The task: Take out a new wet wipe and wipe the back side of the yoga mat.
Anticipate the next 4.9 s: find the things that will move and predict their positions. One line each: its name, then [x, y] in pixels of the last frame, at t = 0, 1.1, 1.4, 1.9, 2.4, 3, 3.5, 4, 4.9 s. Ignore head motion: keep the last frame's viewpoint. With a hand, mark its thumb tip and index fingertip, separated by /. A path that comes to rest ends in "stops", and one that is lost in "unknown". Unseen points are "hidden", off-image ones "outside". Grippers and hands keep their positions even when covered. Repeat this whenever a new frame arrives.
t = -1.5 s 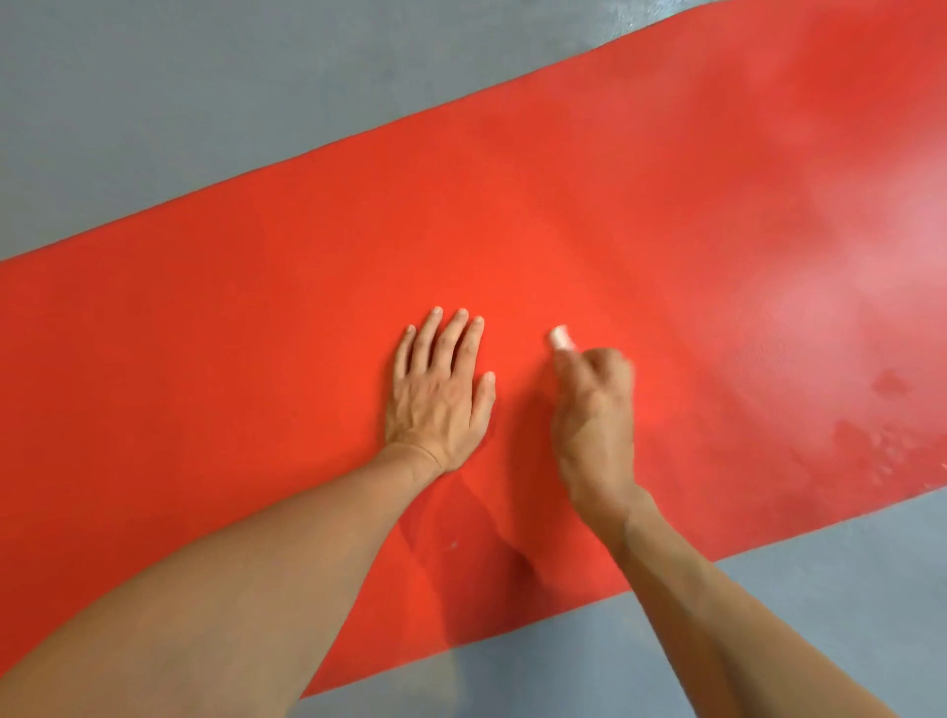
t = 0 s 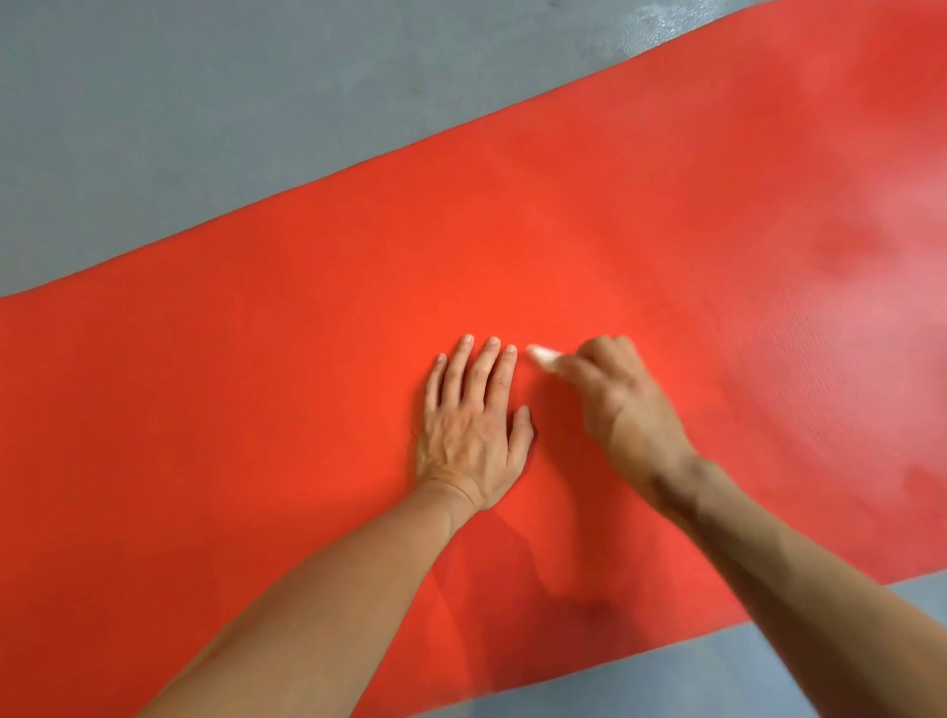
white wet wipe: [543, 357] [642, 274] [606, 268] [556, 299] [556, 295] [627, 220] [557, 226] [509, 243] [463, 259]
left hand: [519, 406]/[502, 346] [517, 408]/[501, 347] [521, 410]/[504, 347] [521, 402]/[504, 353] [488, 326]/[464, 274] stops
right hand: [575, 378]/[554, 348] [652, 302]/[650, 297] [629, 290]/[625, 282] [571, 318]/[568, 327] [573, 318]/[569, 324] [648, 253]/[639, 220] [572, 262]/[564, 221] [520, 276]/[517, 237] [486, 276]/[467, 253]

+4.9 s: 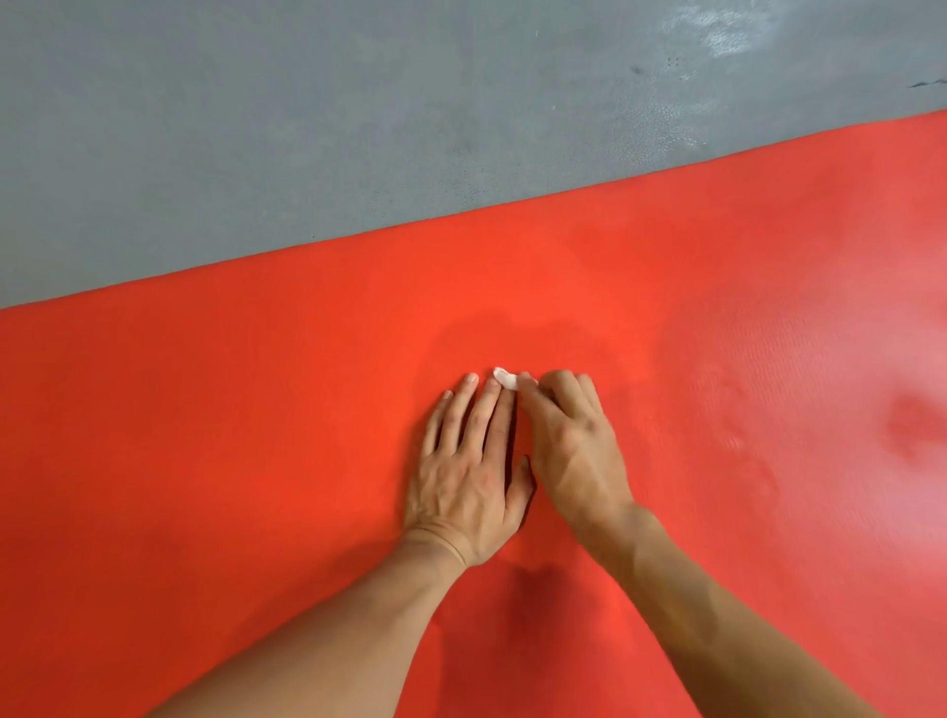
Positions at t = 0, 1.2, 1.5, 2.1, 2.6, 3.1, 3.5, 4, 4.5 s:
white wet wipe: [506, 379] [502, 348] [499, 349] [553, 283] [527, 289] [503, 303] [479, 297] [444, 336] [475, 286]
left hand: [517, 454]/[498, 387] [452, 385]/[422, 329] [451, 387]/[422, 327] [444, 390]/[420, 326] [444, 391]/[421, 327] [441, 391]/[423, 326] [439, 386]/[425, 328] [354, 378]/[324, 328] [337, 380]/[322, 329]
right hand: [530, 404]/[511, 372] [530, 370]/[517, 342] [529, 357]/[502, 337] [561, 286]/[558, 292] [539, 321]/[525, 292] [485, 329]/[476, 317] [484, 311]/[500, 313] [475, 365]/[453, 328] [482, 310]/[478, 299]

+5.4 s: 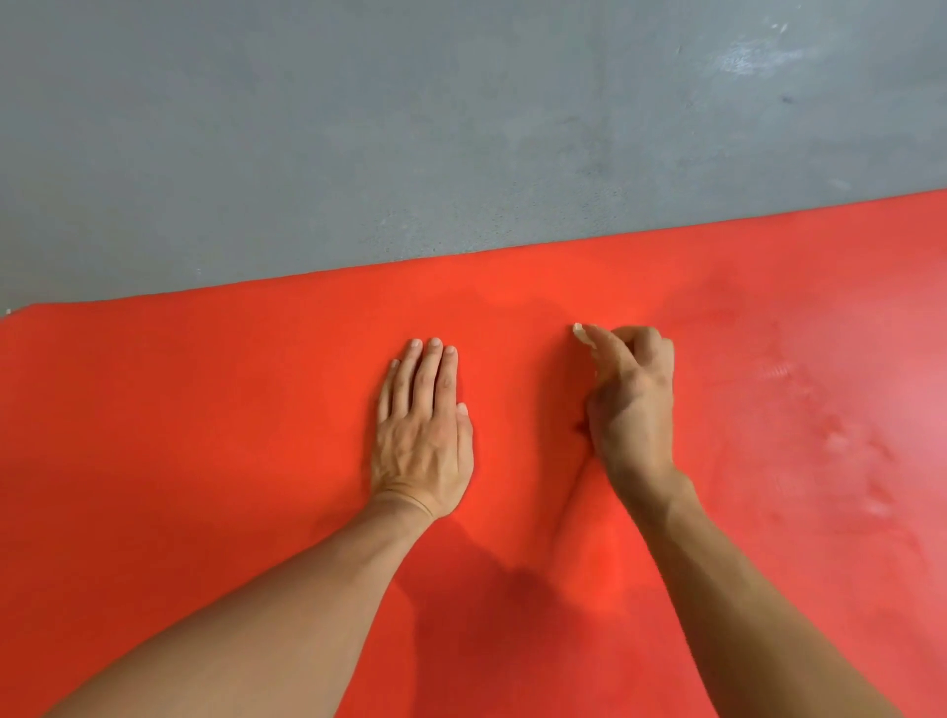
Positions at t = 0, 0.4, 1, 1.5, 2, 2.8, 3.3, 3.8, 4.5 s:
white wet wipe: [582, 333] [654, 305] [681, 306] [574, 309] [560, 317] [563, 264] [431, 270] [502, 267] [617, 274]
left hand: [455, 402]/[441, 348] [457, 402]/[444, 348] [505, 416]/[516, 360] [501, 416]/[516, 360] [500, 414]/[516, 358] [481, 403]/[449, 338] stops
right hand: [605, 376]/[584, 327] [670, 334]/[660, 306] [682, 325]/[674, 319] [569, 327]/[560, 314] [567, 338]/[562, 325] [564, 272]/[568, 285] [428, 281]/[425, 289] [515, 300]/[502, 273] [623, 307]/[610, 279]

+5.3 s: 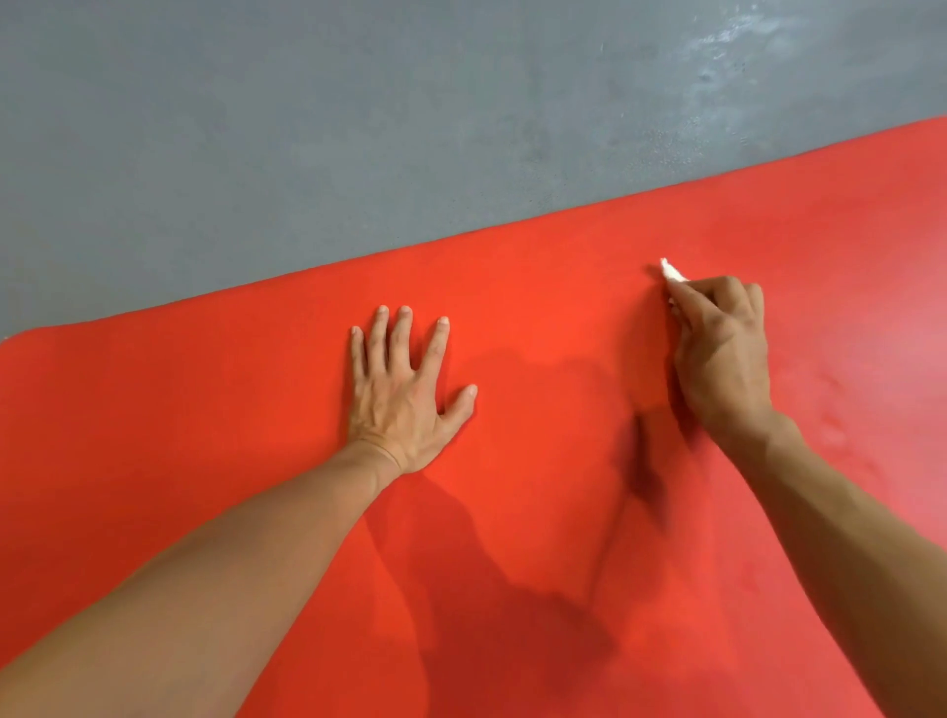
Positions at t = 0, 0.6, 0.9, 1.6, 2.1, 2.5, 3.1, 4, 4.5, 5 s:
white wet wipe: [672, 272] [679, 273] [680, 275] [683, 270] [650, 213] [662, 187] [833, 138] [689, 237] [734, 243] [817, 230]
left hand: [467, 385]/[437, 323] [617, 343]/[603, 284] [644, 298]/[621, 250] [647, 296]/[624, 246] [647, 298]/[622, 241] [644, 298]/[622, 244] [645, 298]/[621, 245] [646, 298]/[619, 243] [646, 297]/[622, 243] [653, 295]/[638, 242]
right hand: [689, 311]/[674, 273] [699, 326]/[686, 271] [696, 317]/[687, 273] [692, 301]/[686, 275] [668, 234]/[649, 215] [677, 208]/[660, 202] [834, 154]/[822, 167] [701, 257]/[687, 240] [752, 258]/[733, 248] [831, 262]/[811, 240]

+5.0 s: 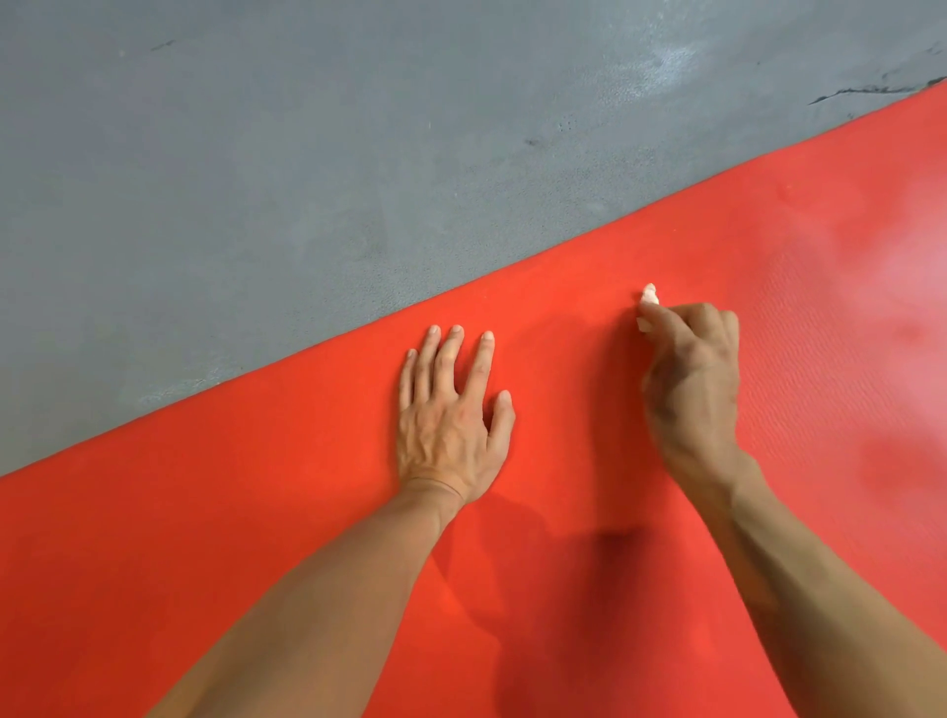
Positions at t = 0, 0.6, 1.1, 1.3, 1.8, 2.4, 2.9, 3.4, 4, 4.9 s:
white wet wipe: [650, 298] [553, 389] [662, 341] [557, 411] [643, 379] [648, 415] [708, 402] [681, 440] [610, 536] [606, 547]
left hand: [498, 389]/[479, 332] [513, 395]/[476, 333] [515, 395]/[478, 332] [515, 395]/[478, 332] [517, 395]/[479, 334] [522, 402]/[506, 346] [565, 527]/[556, 466] [559, 528]/[553, 466] [564, 532]/[553, 465] [568, 532]/[557, 465]
right hand: [666, 331]/[648, 305] [580, 423]/[555, 387] [684, 391]/[663, 344] [581, 446]/[562, 403] [661, 414]/[643, 384] [648, 446]/[639, 418] [723, 431]/[717, 406] [706, 495]/[686, 438] [645, 565]/[614, 520] [642, 573]/[610, 531]

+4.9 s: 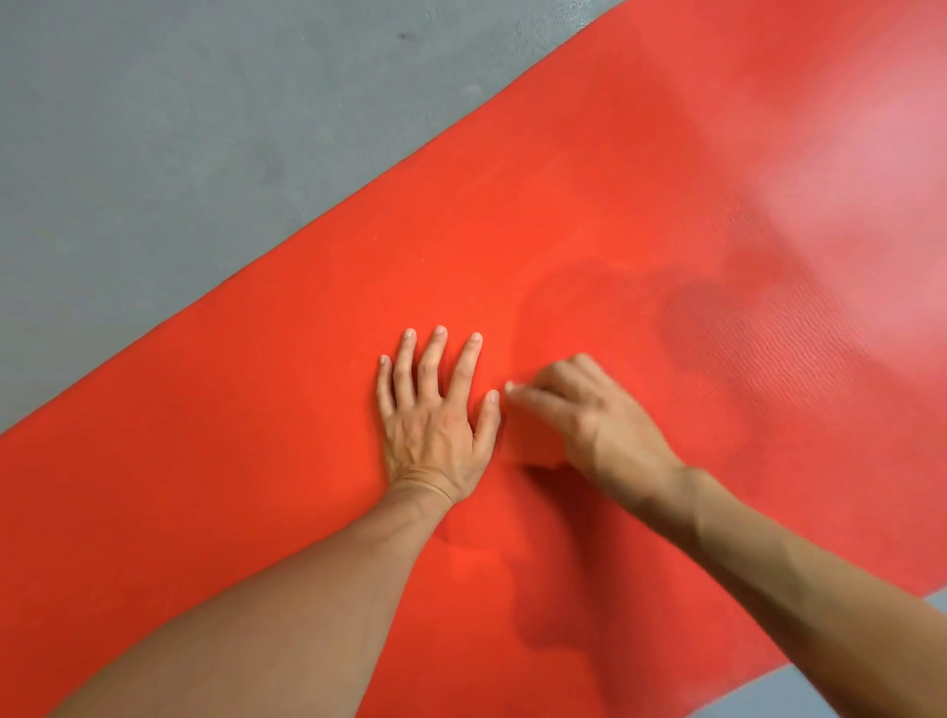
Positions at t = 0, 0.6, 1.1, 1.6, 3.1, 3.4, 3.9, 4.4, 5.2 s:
white wet wipe: [511, 386] [586, 280] [562, 338] [524, 415] [665, 403] [687, 414] [709, 453] [720, 544] [766, 561]
left hand: [486, 390]/[468, 334] [485, 389]/[467, 334] [480, 391]/[466, 336] [482, 391]/[466, 335] [547, 531]/[540, 466] [548, 531]/[542, 465] [547, 523]/[549, 468] [613, 619]/[640, 572] [606, 618]/[636, 566]
right hand: [539, 397]/[515, 375] [618, 307]/[592, 281] [575, 371]/[564, 342] [554, 435]/[530, 400] [687, 461]/[674, 397] [711, 467]/[688, 411] [752, 525]/[727, 449] [748, 616]/[725, 538] [786, 629]/[771, 561]

